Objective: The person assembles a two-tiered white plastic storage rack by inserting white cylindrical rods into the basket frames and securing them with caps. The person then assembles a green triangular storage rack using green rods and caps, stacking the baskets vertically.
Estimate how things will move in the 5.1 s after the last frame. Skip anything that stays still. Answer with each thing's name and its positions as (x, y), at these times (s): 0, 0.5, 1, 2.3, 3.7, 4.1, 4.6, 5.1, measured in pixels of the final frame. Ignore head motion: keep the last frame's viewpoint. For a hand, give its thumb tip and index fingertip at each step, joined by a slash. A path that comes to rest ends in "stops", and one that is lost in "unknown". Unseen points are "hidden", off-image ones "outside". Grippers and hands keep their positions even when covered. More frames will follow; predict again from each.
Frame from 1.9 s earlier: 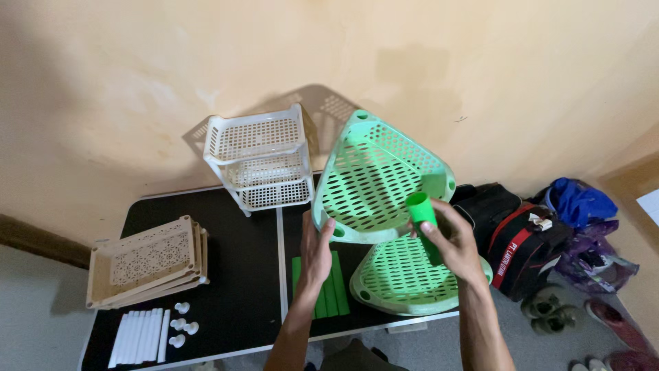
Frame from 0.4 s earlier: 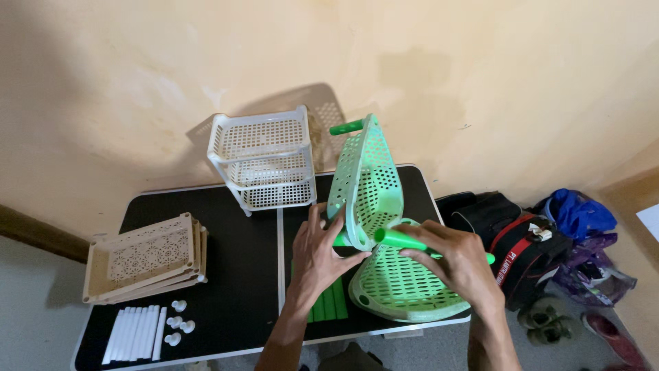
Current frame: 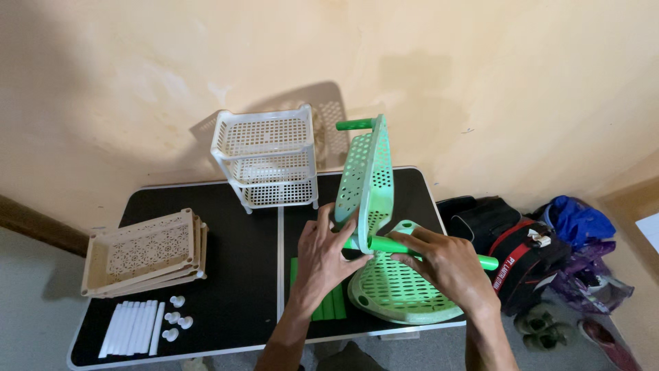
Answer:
green triangular basket: (367, 183) (372, 188) (366, 185) (378, 186) (383, 194) (239, 198) (142, 319) (130, 300)
green plastic rod: (432, 253) (451, 209) (410, 236) (416, 267) (348, 76) (51, 135) outside outside
green plastic rod: (293, 273) (293, 273) (293, 273) (293, 273) (293, 273) (293, 273) (293, 273) (200, 268)
left hand: (370, 259)/(359, 207) (367, 256)/(346, 203) (359, 253)/(335, 198) (368, 265)/(360, 211) (382, 285)/(375, 249) (295, 287)/(287, 255) outside/(213, 352) (217, 360)/(203, 342)
right hand: (395, 258)/(389, 234) (478, 224)/(493, 208) (441, 249)/(446, 233) (440, 290)/(426, 254) (424, 238)/(429, 223) (347, 229)/(343, 219) (279, 295)/(290, 280) (276, 287)/(291, 283)

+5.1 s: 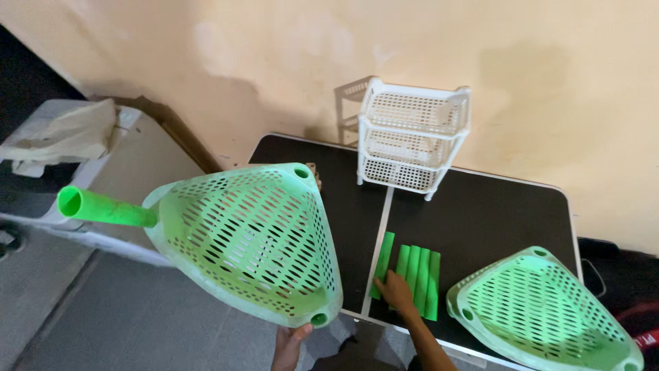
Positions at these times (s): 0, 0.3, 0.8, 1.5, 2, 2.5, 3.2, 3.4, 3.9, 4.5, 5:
green triangular basket: (252, 242) (298, 190) (456, 170) (501, 185) (545, 217) (551, 234) (548, 258) (547, 257) (545, 249) (551, 241) (574, 243)
green plastic rod: (107, 208) (173, 126) (387, 41) (504, 42) (644, 96) outside outside outside outside outside outside
green plastic rod: (382, 264) (462, 227) outside outside outside outside outside outside outside (556, 273) (510, 229)
left hand: (308, 323)/(297, 300) (341, 282)/(332, 252) (463, 286)/(463, 243) (493, 283)/(487, 243) (496, 250)/(479, 242) (520, 267)/(484, 253) (529, 290)/(490, 274) (529, 291)/(490, 279) (526, 291)/(491, 271) (452, 232)/(472, 231) (438, 237)/(446, 230)
right hand: (370, 276)/(384, 278) (438, 249)/(448, 247) (583, 293)/(598, 285) outside outside (599, 345)/(614, 314) (607, 363)/(602, 321) (606, 363)/(597, 320) (598, 361)/(590, 322) outside outside

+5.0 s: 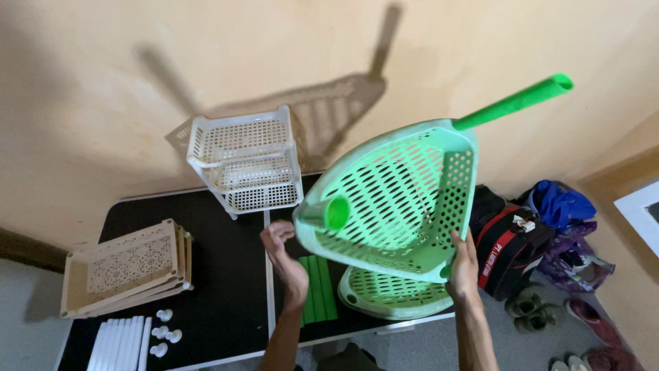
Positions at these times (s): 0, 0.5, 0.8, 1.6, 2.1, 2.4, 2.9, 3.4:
green triangular basket: (391, 203) (373, 229) (292, 218) outside (161, 247) (251, 168) (309, 155) (370, 182)
green plastic rod: (512, 103) (502, 177) (416, 124) outside outside (78, 217) (249, 109) (462, 222)
green plastic rod: (324, 213) (318, 216) (149, 262) (87, 223) (192, 107) (330, 24) (454, 76) (414, 88)
green plastic rod: (303, 284) (303, 284) (280, 291) (249, 300) (314, 234) (444, 230) (521, 233) (428, 297)
left hand: (284, 240)/(297, 230) (384, 307)/(380, 275) (323, 298)/(316, 274) outside (234, 290)/(228, 270) (304, 251)/(300, 224) (354, 237)/(333, 212) (353, 226)/(342, 222)
right hand: (455, 233)/(453, 217) (414, 273)/(410, 266) (374, 251)/(365, 237) (269, 314)/(284, 307) (329, 248)/(338, 244) (402, 233)/(410, 222) (452, 249)/(458, 228) (426, 283)/(413, 250)

